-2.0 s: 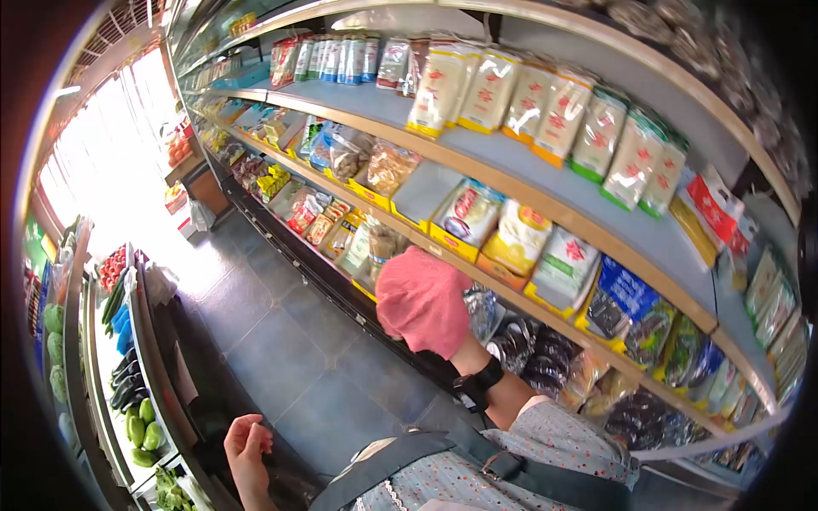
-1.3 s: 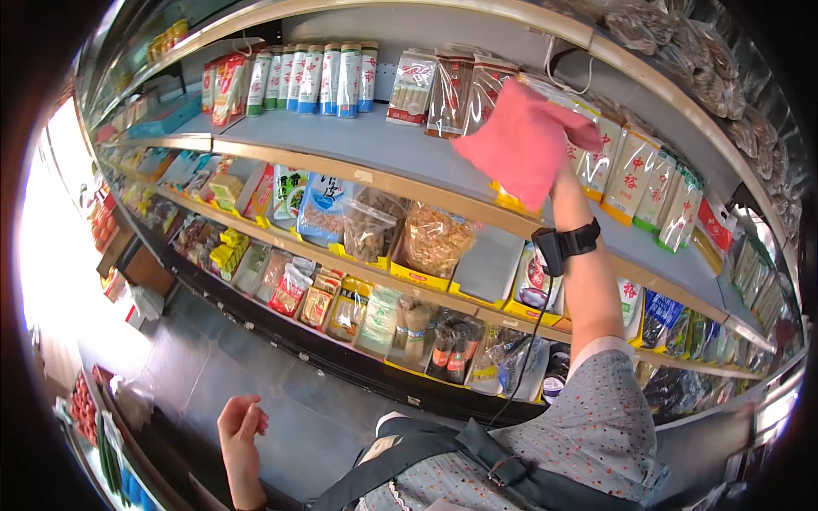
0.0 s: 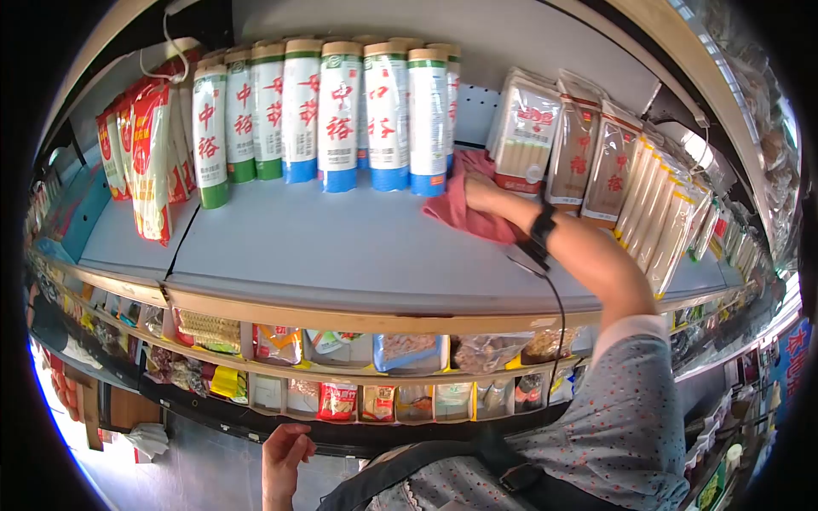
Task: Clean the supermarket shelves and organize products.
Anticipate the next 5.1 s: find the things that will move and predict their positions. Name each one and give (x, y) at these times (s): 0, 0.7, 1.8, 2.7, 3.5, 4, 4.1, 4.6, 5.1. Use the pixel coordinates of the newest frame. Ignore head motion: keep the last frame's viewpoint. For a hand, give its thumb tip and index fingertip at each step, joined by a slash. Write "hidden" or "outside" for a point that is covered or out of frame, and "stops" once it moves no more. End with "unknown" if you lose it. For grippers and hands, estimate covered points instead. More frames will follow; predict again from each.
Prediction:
pink cleaning cloth: (468, 202) (299, 238) (207, 253) (287, 239) (317, 238) (273, 237) (296, 245) (530, 250) (482, 260)
left hand: (304, 434)/(306, 429) (190, 307)/(180, 277) (197, 298)/(186, 290) (175, 276)/(159, 247) (175, 163)/(129, 134) (216, 170)/(184, 125) (228, 162)/(192, 122) (240, 160)/(206, 138) (249, 168)/(220, 108)
right hand: (446, 186)/(444, 172) (280, 243)/(264, 200) (192, 264)/(178, 246) (294, 255)/(261, 239) (309, 250)/(279, 224) (260, 241)/(236, 221) (285, 261)/(250, 241) (526, 255)/(498, 216) (480, 288)/(438, 259)

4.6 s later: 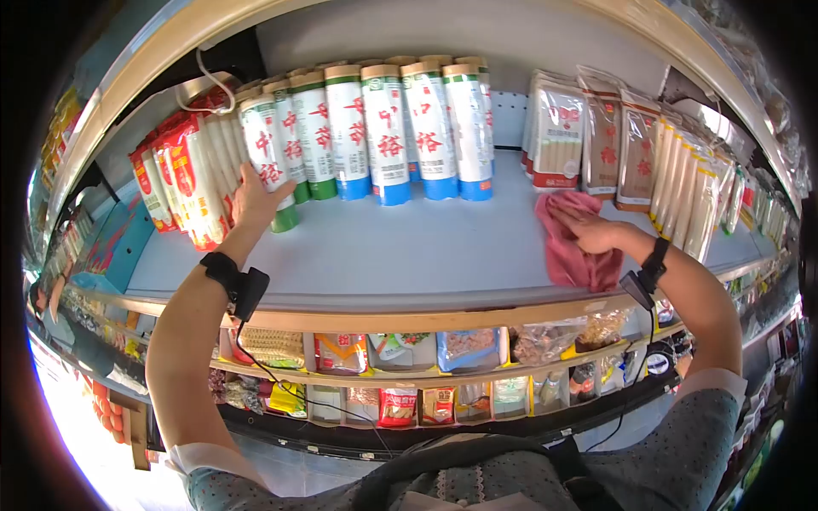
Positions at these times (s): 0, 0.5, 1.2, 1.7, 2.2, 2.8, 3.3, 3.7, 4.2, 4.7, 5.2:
pink cleaning cloth: (575, 240) (535, 254) (621, 252) (596, 229) (526, 199) (522, 209) (607, 246) (526, 222) (624, 243) (589, 233) (636, 247)
left hand: (294, 182)/(256, 165) (308, 189)/(274, 134) (461, 314)/(461, 296) (454, 309)/(456, 292) (458, 308)/(459, 296) (463, 306)/(461, 297) (457, 309)/(457, 297) stops
right hand: (572, 245)/(543, 212) (535, 280)/(496, 257) (621, 265)/(602, 246) (595, 227)/(580, 210) (515, 185)/(511, 181) (506, 194)/(499, 188) (606, 249)/(582, 243) (524, 234)/(496, 218) (616, 243)/(605, 228) (584, 248)/(566, 224) (639, 257)/(641, 244)

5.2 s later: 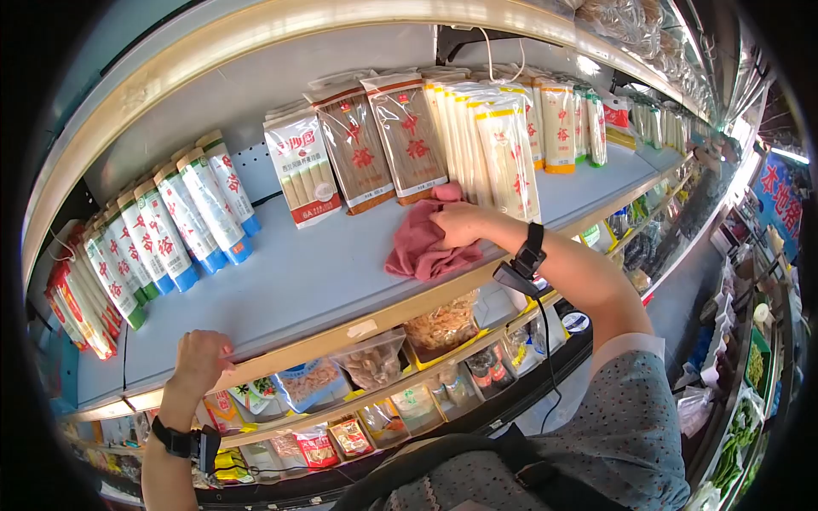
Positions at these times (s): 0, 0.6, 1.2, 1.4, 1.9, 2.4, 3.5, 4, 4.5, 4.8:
pink cleaning cloth: (429, 238) (379, 268) (608, 173) (553, 183) (573, 185) (575, 185) (589, 167) (619, 174) (619, 163) (636, 160)
left hand: (232, 365)/(225, 351) (228, 368)/(225, 352) (347, 341)/(331, 288) (442, 297)/(440, 257) (441, 287)/(435, 271) (439, 289)/(438, 266) (581, 226)/(578, 209) (577, 224)/(575, 208) (569, 226)/(568, 203) (566, 229)/(565, 205)
right hand: (435, 247)/(439, 230) (385, 252)/(371, 244) (619, 145)/(608, 134) (552, 188)/(542, 181) (569, 193)/(568, 194) (569, 186)/(564, 186) (591, 176)/(587, 174) (628, 181)/(622, 179) (619, 172)/(614, 168) (635, 163)/(631, 159)

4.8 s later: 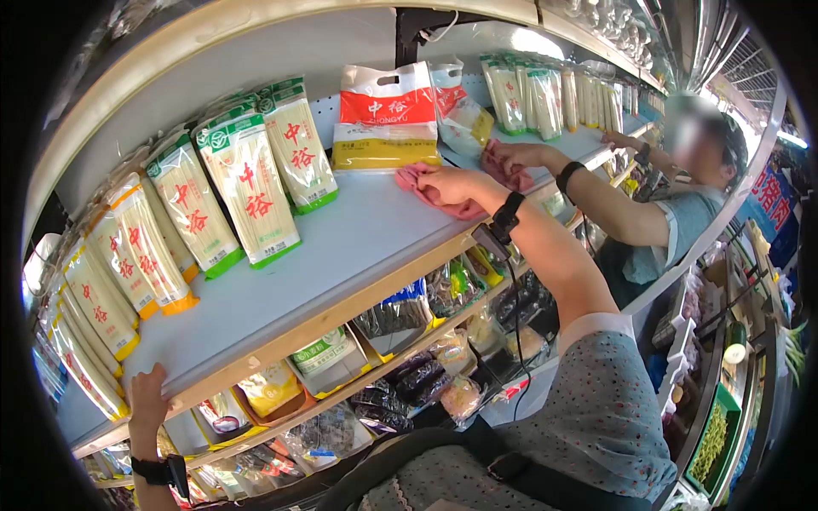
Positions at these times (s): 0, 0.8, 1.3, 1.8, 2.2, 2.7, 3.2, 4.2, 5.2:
pink cleaning cloth: (435, 189) (435, 188) (435, 188) (443, 190) (395, 182) (437, 189) (445, 194) (312, 275) (155, 370)
red, white and gold noodle bag with handle: (386, 119) (384, 113) (365, 109) (367, 116) stops
left hand: (170, 403)/(160, 375) (169, 403)/(160, 380) (170, 404)/(160, 379) (168, 404)/(159, 378) (168, 403)/(158, 377) (167, 404)/(157, 377) (165, 399)/(158, 376) (167, 395)/(159, 377) (160, 459)/(136, 437)
right hand: (428, 198)/(422, 191) (360, 69)/(366, 56) (349, 70)/(353, 56) (424, 185)/(413, 176) (381, 193)/(363, 180) (425, 195)/(419, 178) (434, 208)/(425, 190) (327, 292)/(300, 284) (169, 382)/(156, 381)

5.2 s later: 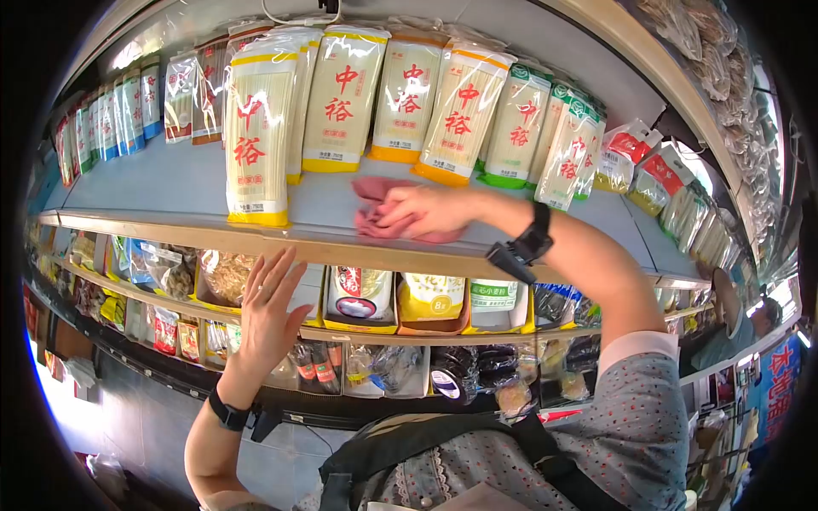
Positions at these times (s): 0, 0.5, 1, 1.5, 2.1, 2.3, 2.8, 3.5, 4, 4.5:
pink cleaning cloth: (396, 212) (355, 211) (546, 232) (595, 242) (495, 386) (483, 423) (401, 481) outside outside (338, 507)
left hand: (303, 305)/(302, 261) (303, 352)/(305, 319) (311, 426)/(308, 402) (347, 426)/(344, 408) (427, 329)/(439, 326) (427, 308)/(437, 308) (280, 412)/(291, 411) outside/(242, 510) outside outside/(326, 496)
right hand: (408, 234)/(380, 221) (358, 227)/(331, 227) (563, 244)/(540, 237) (596, 238)/(590, 231) (528, 372)/(519, 366) (503, 429)/(501, 417) (380, 481)/(374, 475) outside outside/(322, 493) (567, 312)/(579, 303)

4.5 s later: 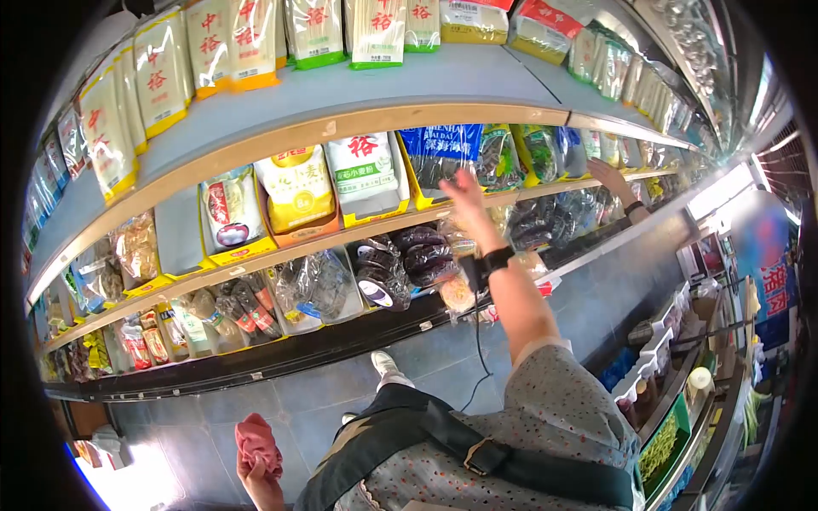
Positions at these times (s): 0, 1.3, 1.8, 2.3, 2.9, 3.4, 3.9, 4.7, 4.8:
pink cleaning cloth: (257, 446) (285, 368) (287, 377) (280, 376) (281, 369) (281, 375) (266, 411) (278, 402) (276, 399)
blue and clear dried kelp packet: (442, 156) (439, 163) (441, 163) (451, 159) (439, 163) (437, 164) (438, 161) (474, 167) (460, 159)
left hand: (257, 453)/(245, 436) (288, 375)/(277, 358) (289, 383)/(279, 368) (284, 382)/(271, 366) (283, 376)/(269, 356) (281, 383)/(269, 363) (268, 418)/(256, 398) (280, 409)/(267, 390) (278, 406)/(265, 387)
right hand: (450, 169)/(470, 160) (447, 136)/(464, 119) (450, 138)/(468, 121) (472, 128)/(477, 118) (459, 134)/(475, 120) (453, 179)/(466, 155) (448, 160)/(453, 152) (496, 151)/(506, 147) (477, 144)/(485, 141)

